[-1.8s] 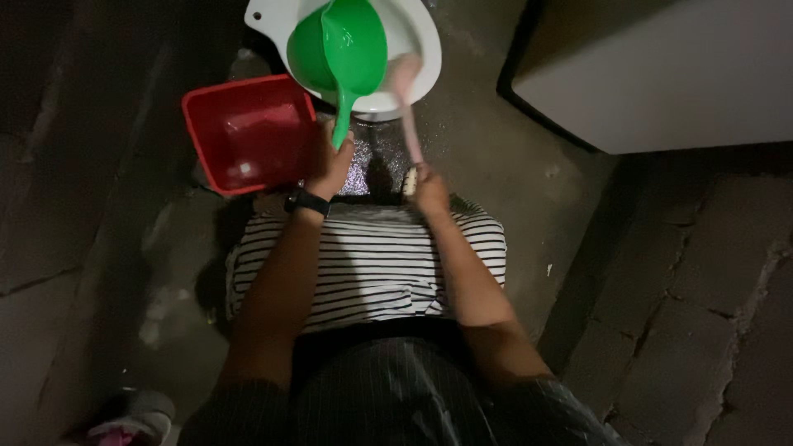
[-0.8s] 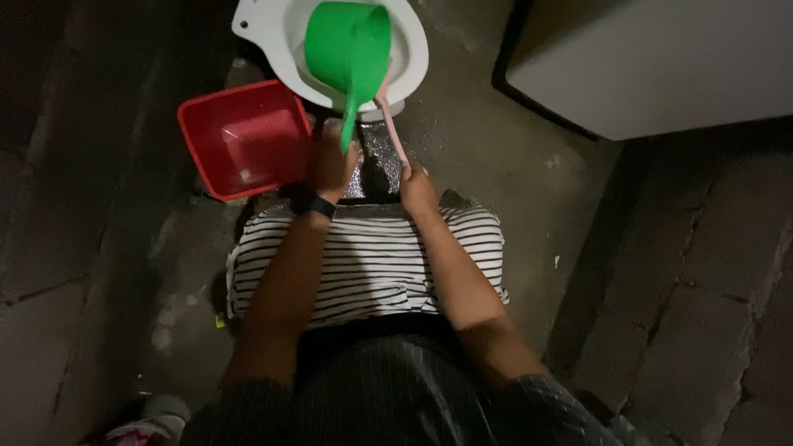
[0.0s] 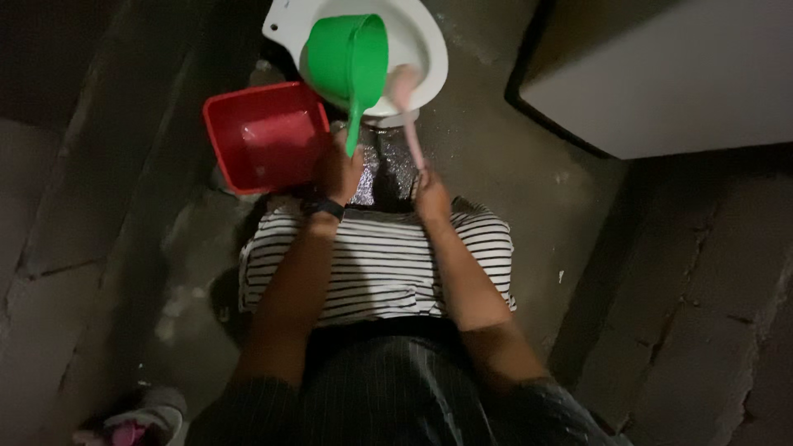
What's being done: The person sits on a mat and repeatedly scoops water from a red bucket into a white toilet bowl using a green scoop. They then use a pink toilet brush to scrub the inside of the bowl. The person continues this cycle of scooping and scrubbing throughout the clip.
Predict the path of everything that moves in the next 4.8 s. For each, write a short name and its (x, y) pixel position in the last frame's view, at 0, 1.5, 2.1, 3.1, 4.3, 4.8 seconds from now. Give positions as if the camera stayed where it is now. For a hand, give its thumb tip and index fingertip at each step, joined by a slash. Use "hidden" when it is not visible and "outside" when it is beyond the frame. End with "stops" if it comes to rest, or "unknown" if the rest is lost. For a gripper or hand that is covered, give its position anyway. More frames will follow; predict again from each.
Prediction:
green plastic water scoop: (348, 63) (319, 50) (321, 34) (343, 17) outside (294, 6)
pink toilet brush: (408, 119) (417, 112) (370, 117) (440, 70) outside (416, 109)
left hand: (359, 148)/(349, 132) (339, 133)/(330, 121) (336, 127)/(331, 119) (354, 116)/(351, 103) (308, 103)/(293, 84) (319, 94)/(318, 85)
right hand: (423, 173)/(424, 161) (422, 167)/(425, 157) (392, 173)/(392, 164) (446, 119)/(447, 121) (373, 53)/(377, 51) (439, 157)/(441, 161)

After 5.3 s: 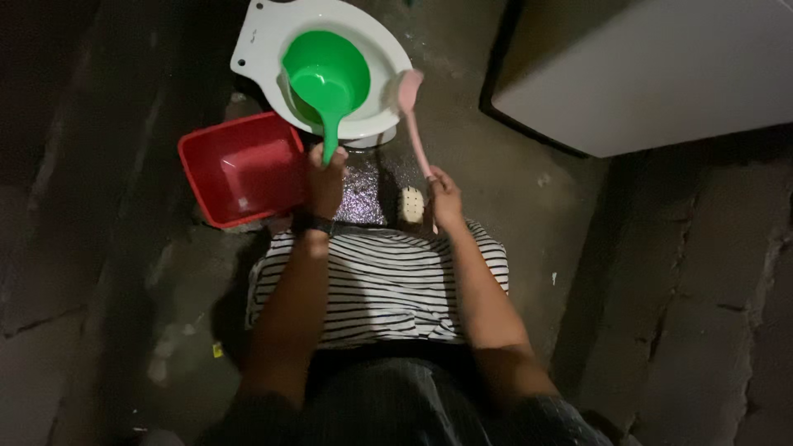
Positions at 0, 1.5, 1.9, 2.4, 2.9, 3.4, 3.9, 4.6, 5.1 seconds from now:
green plastic water scoop: (326, 78) (356, 73) (352, 66) (342, 59) (330, 57) (333, 59) (321, 52) (314, 50) (304, 51)
pink toilet brush: (413, 129) (389, 161) (389, 155) (402, 164) (390, 159) (381, 160) (385, 152) (394, 148) (368, 158)
left hand: (341, 145)/(338, 144) (351, 147)/(346, 136) (346, 141)/(344, 134) (340, 132)/(342, 132) (331, 127)/(330, 122) (333, 130)/(329, 123) (327, 126)/(327, 121) (322, 121)/(320, 115) (315, 126)/(315, 125)
right hand: (431, 178)/(428, 169) (392, 182)/(391, 180) (390, 173)/(393, 166) (410, 197)/(409, 183) (411, 181)/(413, 170) (405, 189)/(403, 178) (401, 180)/(398, 162) (410, 175)/(405, 158) (377, 182)/(378, 169)

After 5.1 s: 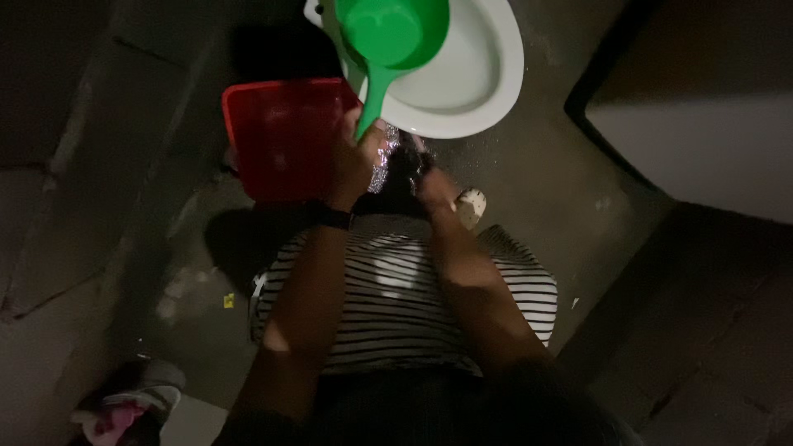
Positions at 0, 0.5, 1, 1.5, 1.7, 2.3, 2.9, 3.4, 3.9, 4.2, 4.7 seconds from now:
green plastic water scoop: (390, 27) (390, 29) (399, 28) (390, 31) (394, 31) (404, 36) (412, 37) (382, 29) (324, 15) (292, 7) (271, 6)
pink toilet brush: (418, 147) (449, 148) (428, 146) (477, 153) (507, 137) (444, 162) (465, 150) (516, 131) (502, 48) (433, 15) (382, 104)
left hand: (381, 121)/(380, 117) (381, 118)/(380, 112) (384, 116)/(384, 109) (381, 114)/(381, 109) (385, 111)/(385, 106) (391, 117)/(391, 115) (391, 122)/(390, 116) (371, 112)/(373, 108) (335, 99)/(341, 96) (313, 94)/(315, 85) (295, 88)/(299, 79)
right hand: (421, 177)/(424, 162) (463, 174)/(464, 164) (444, 173)/(445, 166) (492, 175)/(502, 177) (513, 166)/(515, 169) (454, 180)/(442, 182) (467, 163)/(463, 154) (505, 161)/(496, 158) (500, 101)/(501, 87) (450, 55)/(445, 43) (419, 170)/(417, 149)

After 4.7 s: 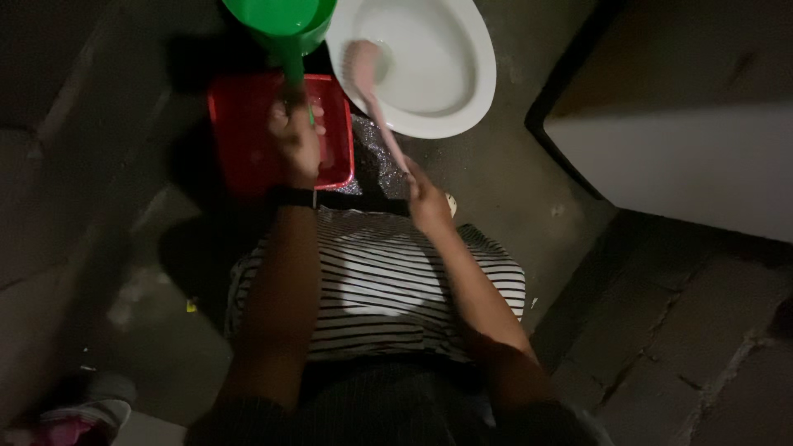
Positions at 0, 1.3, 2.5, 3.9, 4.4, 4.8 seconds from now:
green plastic water scoop: (281, 17) (296, 15) (309, 24) (459, 123) (448, 120) (463, 123)
pink toilet brush: (378, 114) (408, 39) (388, 120) (410, 151) (399, 126) (374, 114)
left hand: (298, 94)/(302, 86) (308, 92)/(311, 83) (315, 91)/(321, 92) (415, 187)/(419, 182) (406, 168)/(418, 174) (376, 145)/(385, 147)
right hand: (410, 176)/(409, 158) (420, 86)/(419, 75) (415, 172)/(415, 153) (423, 181)/(410, 184) (413, 190)/(404, 185) (414, 182)/(415, 190)

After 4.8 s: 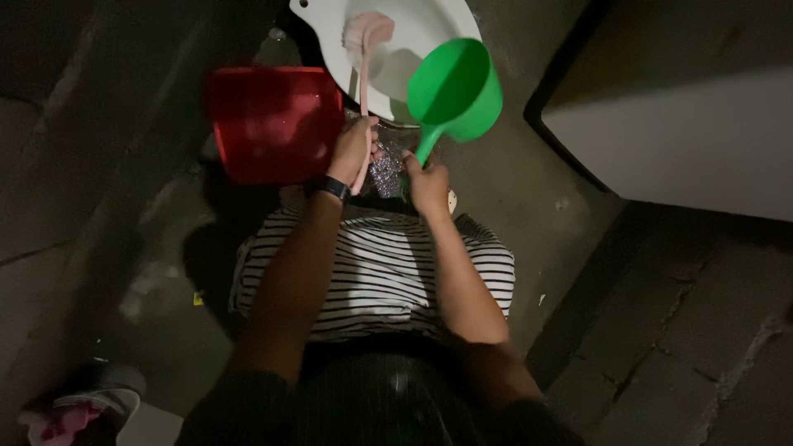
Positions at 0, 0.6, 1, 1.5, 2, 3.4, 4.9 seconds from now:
green plastic water scoop: (454, 92) (420, 11) (436, 39) (411, 87) (296, 130) (266, 120) (304, 110)
pink toilet brush: (364, 87) (355, 69) (353, 71) (334, 63) (358, 72) (413, 94) (418, 98)
left hand: (368, 119)/(376, 121) (355, 90)/(365, 97) (355, 97)/(368, 103) (339, 86)/(357, 88) (351, 91)/(375, 96) (296, 148)/(289, 149) (294, 136)/(301, 141)
right hand: (406, 154)/(407, 163) (387, 65)/(395, 65) (402, 115)/(416, 104) (402, 169)/(406, 168) (334, 187)/(333, 189) (453, 108)/(446, 106) (446, 133)/(446, 127)

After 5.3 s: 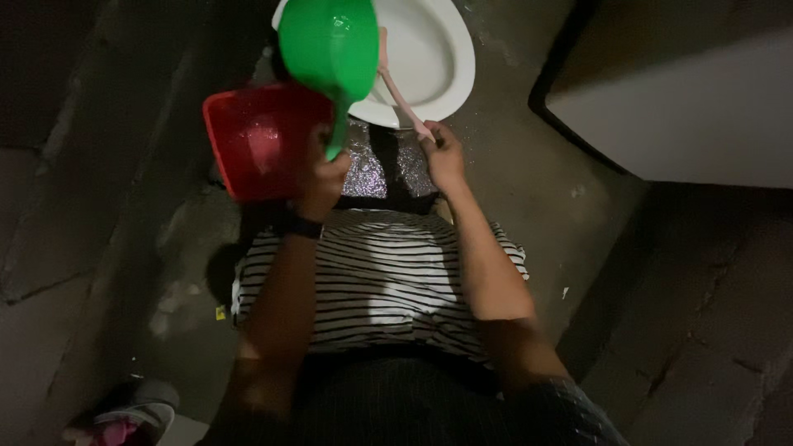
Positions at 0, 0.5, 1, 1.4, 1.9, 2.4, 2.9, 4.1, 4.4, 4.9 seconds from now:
green plastic water scoop: (330, 51) (344, 50) (313, 40) (307, 39) (304, 36) (296, 31) (288, 27) (292, 34) (332, 48) (345, 62)
pink toilet brush: (395, 92) (423, 106) (448, 87) (461, 65) (406, 38) (386, 32) (382, 36) (430, 145) (431, 159) (465, 159)
left hand: (345, 155)/(338, 130) (353, 139)/(351, 123) (339, 117)/(334, 115) (335, 119)/(325, 116) (320, 123)/(315, 114) (317, 120)/(322, 123) (316, 120)/(320, 123) (317, 122)/(317, 118) (338, 139)/(343, 139) (345, 149)/(348, 147)
right hand: (423, 137)/(427, 124) (451, 149)/(454, 132) (458, 141)/(460, 122) (469, 123)/(477, 101) (441, 94)/(438, 84) (426, 89)/(425, 74) (417, 92)/(416, 78) (469, 201)/(472, 184) (458, 209)/(460, 198) (482, 214)/(487, 198)

